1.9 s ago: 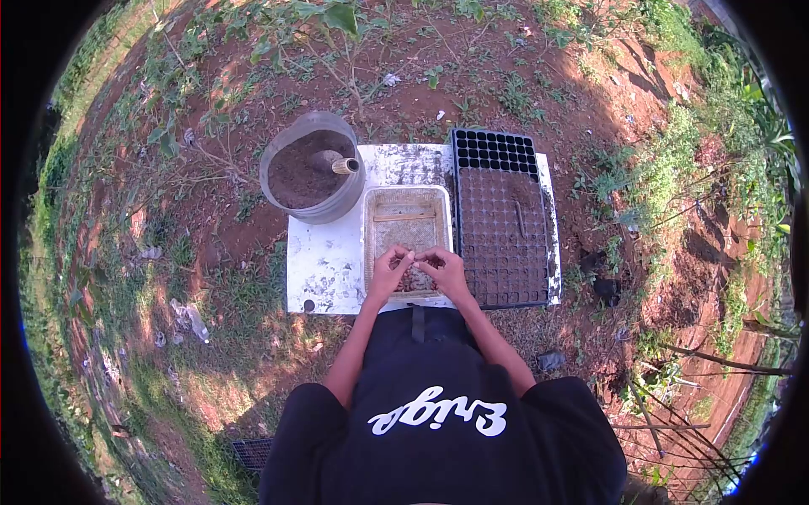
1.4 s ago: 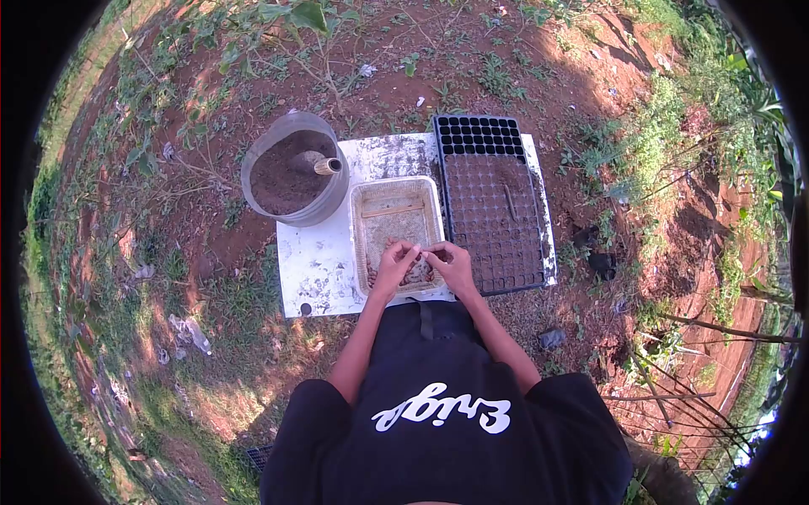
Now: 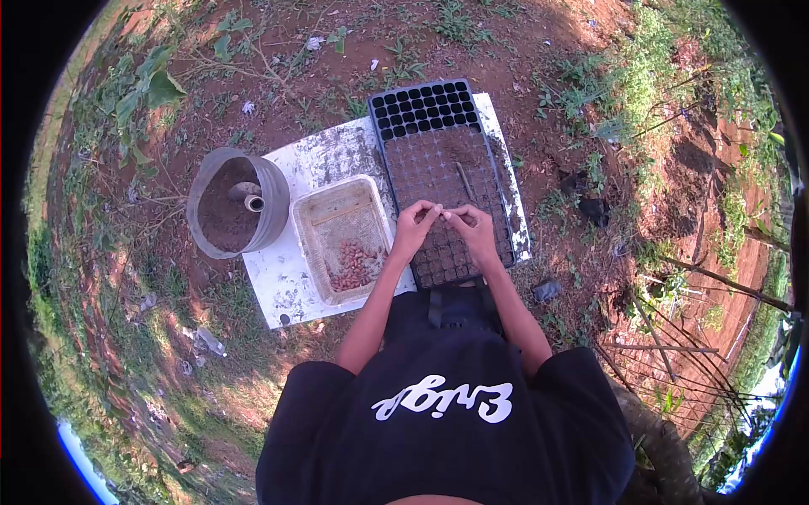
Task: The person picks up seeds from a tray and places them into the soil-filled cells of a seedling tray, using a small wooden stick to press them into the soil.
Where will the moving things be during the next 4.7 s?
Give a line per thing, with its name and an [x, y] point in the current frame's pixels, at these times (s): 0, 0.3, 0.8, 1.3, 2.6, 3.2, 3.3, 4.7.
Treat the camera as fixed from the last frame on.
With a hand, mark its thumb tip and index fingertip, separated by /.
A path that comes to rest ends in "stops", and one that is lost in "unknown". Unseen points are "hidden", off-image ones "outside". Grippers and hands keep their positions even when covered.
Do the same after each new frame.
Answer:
small wooden stick: [465, 183] [465, 183] [465, 183] [465, 183] [465, 183] [461, 175] [459, 173] [468, 141]
small pale seed: [442, 211] [463, 194] [474, 160] [484, 128] hidden hidden hidden hidden
left hand: [439, 208]/[440, 213] [461, 186]/[457, 192] [471, 155]/[465, 157] [482, 155]/[464, 119] unknown
right hand: [446, 216]/[445, 214] [465, 195]/[464, 190] [475, 162]/[474, 158] [480, 128]/[480, 123] [476, 126]/[478, 117] [461, 179]/[466, 170] [459, 176]/[464, 169] [477, 145]/[473, 139]

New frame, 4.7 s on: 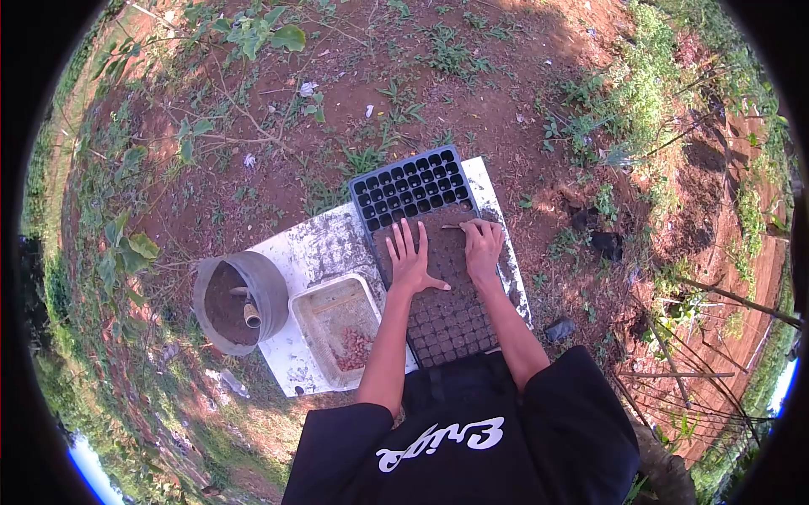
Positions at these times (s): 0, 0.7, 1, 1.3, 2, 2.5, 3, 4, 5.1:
small wooden stick: [459, 226] [463, 213] [471, 196] [455, 205] [480, 224] [434, 234] [448, 222] [481, 205] [468, 232]
right hand: [469, 231]/[464, 224] [473, 215]/[470, 210] [477, 201]/[477, 196] [464, 206]/[462, 204] [475, 222]/[480, 218] [439, 241]/[442, 235] [451, 230]/[454, 226] [479, 204]/[481, 200] [480, 232]/[475, 228]

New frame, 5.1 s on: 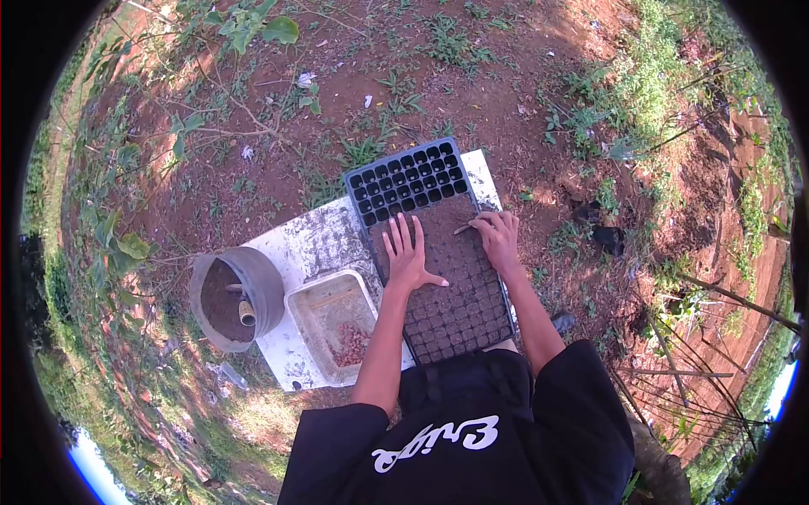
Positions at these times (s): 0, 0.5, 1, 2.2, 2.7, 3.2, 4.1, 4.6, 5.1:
small wooden stick: [466, 227] [452, 199] [449, 174] [455, 249] [427, 217] [422, 191] [417, 278] [397, 251] [379, 221]
right hand: [479, 228]/[474, 223] [465, 198]/[460, 194] [460, 176]/[456, 172] [469, 249]/[464, 246] [438, 213]/[434, 210] [432, 194]/[431, 191] [427, 274]/[424, 271] [407, 250]/[404, 247] [390, 218]/[386, 216]

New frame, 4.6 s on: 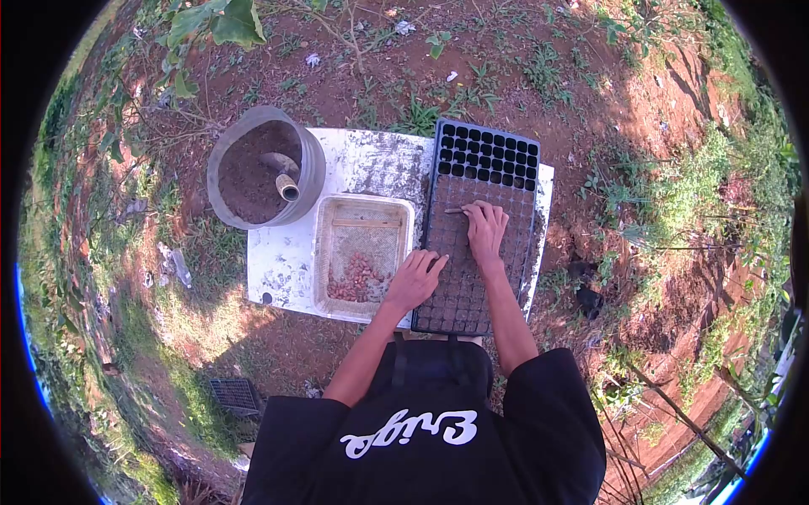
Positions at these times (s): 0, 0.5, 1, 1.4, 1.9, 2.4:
small wooden stick: [459, 210] [457, 175] [456, 180] [452, 248] [449, 189] [473, 178]
right hand: [469, 213]/[467, 208] [468, 177]/[466, 174] [468, 184]/[467, 182] [463, 249]/[461, 243] [458, 193]/[457, 188] [480, 186]/[481, 182]

